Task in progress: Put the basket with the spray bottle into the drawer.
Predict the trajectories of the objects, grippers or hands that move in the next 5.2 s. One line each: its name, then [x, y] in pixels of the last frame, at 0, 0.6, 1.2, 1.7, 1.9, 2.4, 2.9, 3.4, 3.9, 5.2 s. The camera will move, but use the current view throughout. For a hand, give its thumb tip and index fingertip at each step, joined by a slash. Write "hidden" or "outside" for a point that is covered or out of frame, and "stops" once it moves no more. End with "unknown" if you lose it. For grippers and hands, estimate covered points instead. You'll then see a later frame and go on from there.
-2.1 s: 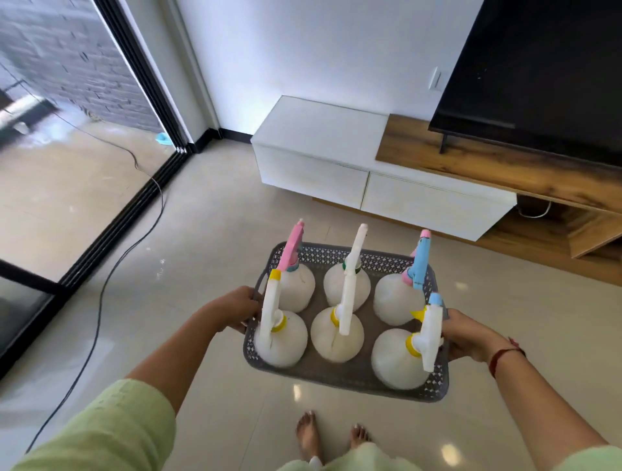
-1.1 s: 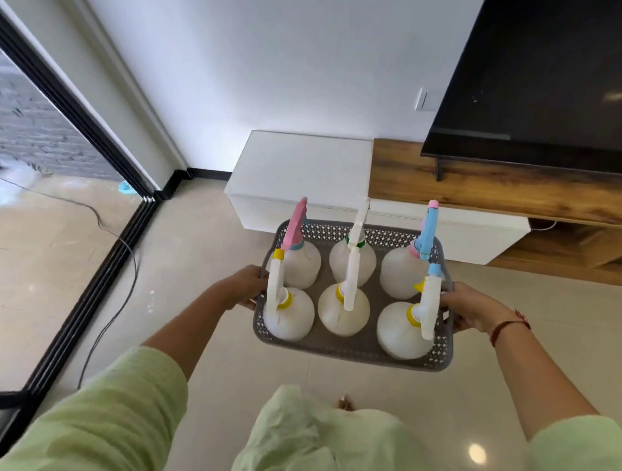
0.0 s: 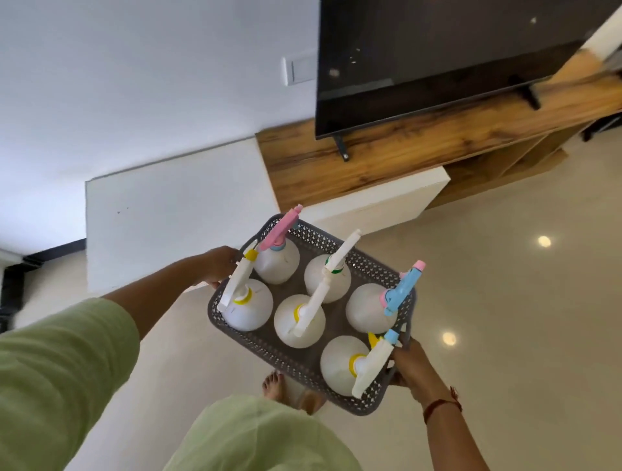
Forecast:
gray basket with six spray bottles: [314, 311] [351, 312] [353, 321] [358, 317] stops
left hand: [241, 279]/[244, 273] [304, 339]/[301, 334] [298, 367]/[307, 370] [327, 334]/[330, 342] [341, 283]/[340, 280] [320, 283]/[323, 280] [275, 297]/[276, 290] [220, 305]/[222, 302] [171, 302]/[194, 297] unknown
right hand: [379, 345]/[377, 338] [396, 347]/[396, 342] [374, 357]/[376, 351] [375, 351]/[377, 347] [374, 352]/[377, 348] [370, 372]/[373, 371] [331, 335]/[329, 332] [282, 298]/[281, 299] [264, 265]/[258, 274] unknown

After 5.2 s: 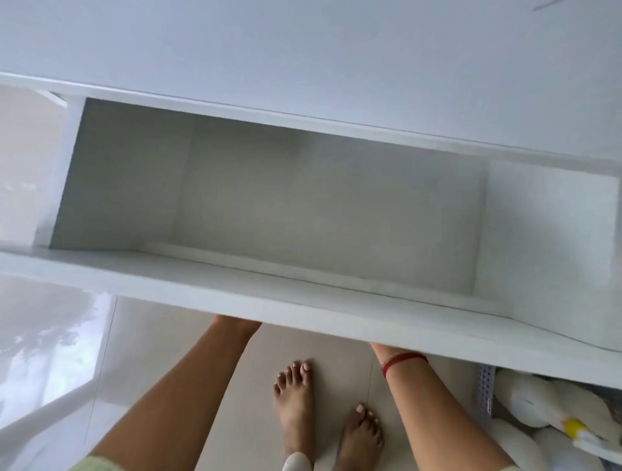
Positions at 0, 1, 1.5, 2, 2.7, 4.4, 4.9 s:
gray basket with six spray bottles: [549, 422] [549, 422] [549, 422] [549, 422] [549, 422] [524, 392] [577, 431]
white cabinet drawer: hidden hidden hidden [268, 392] [316, 383] stops

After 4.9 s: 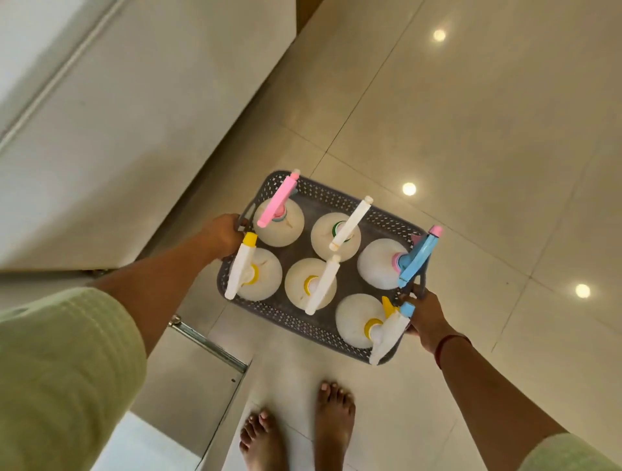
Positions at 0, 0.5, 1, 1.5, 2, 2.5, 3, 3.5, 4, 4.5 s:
gray basket with six spray bottles: [324, 266] [297, 271] [147, 297] outside outside outside outside outside outside [47, 465]

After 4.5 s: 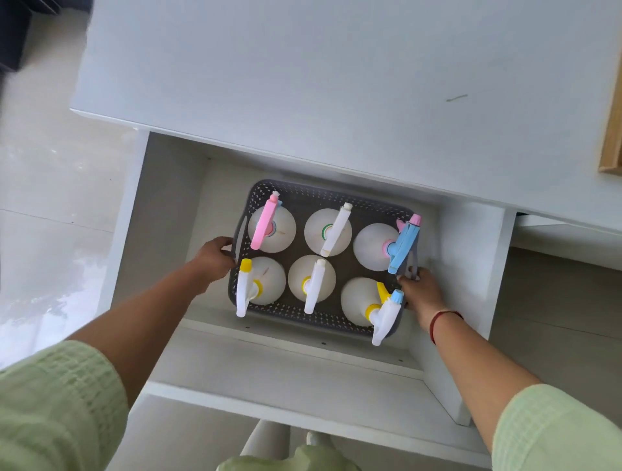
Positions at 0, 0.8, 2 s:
gray basket with six spray bottles: [324, 259] [326, 285] [326, 285]
white cabinet drawer: [301, 390] [301, 390] [296, 290]
left hand: [233, 262]/[233, 244] [266, 402]/[253, 339] [251, 273]/[330, 236]
right hand: [400, 277]/[401, 276] [381, 389]/[384, 367] [419, 317]/[413, 317]

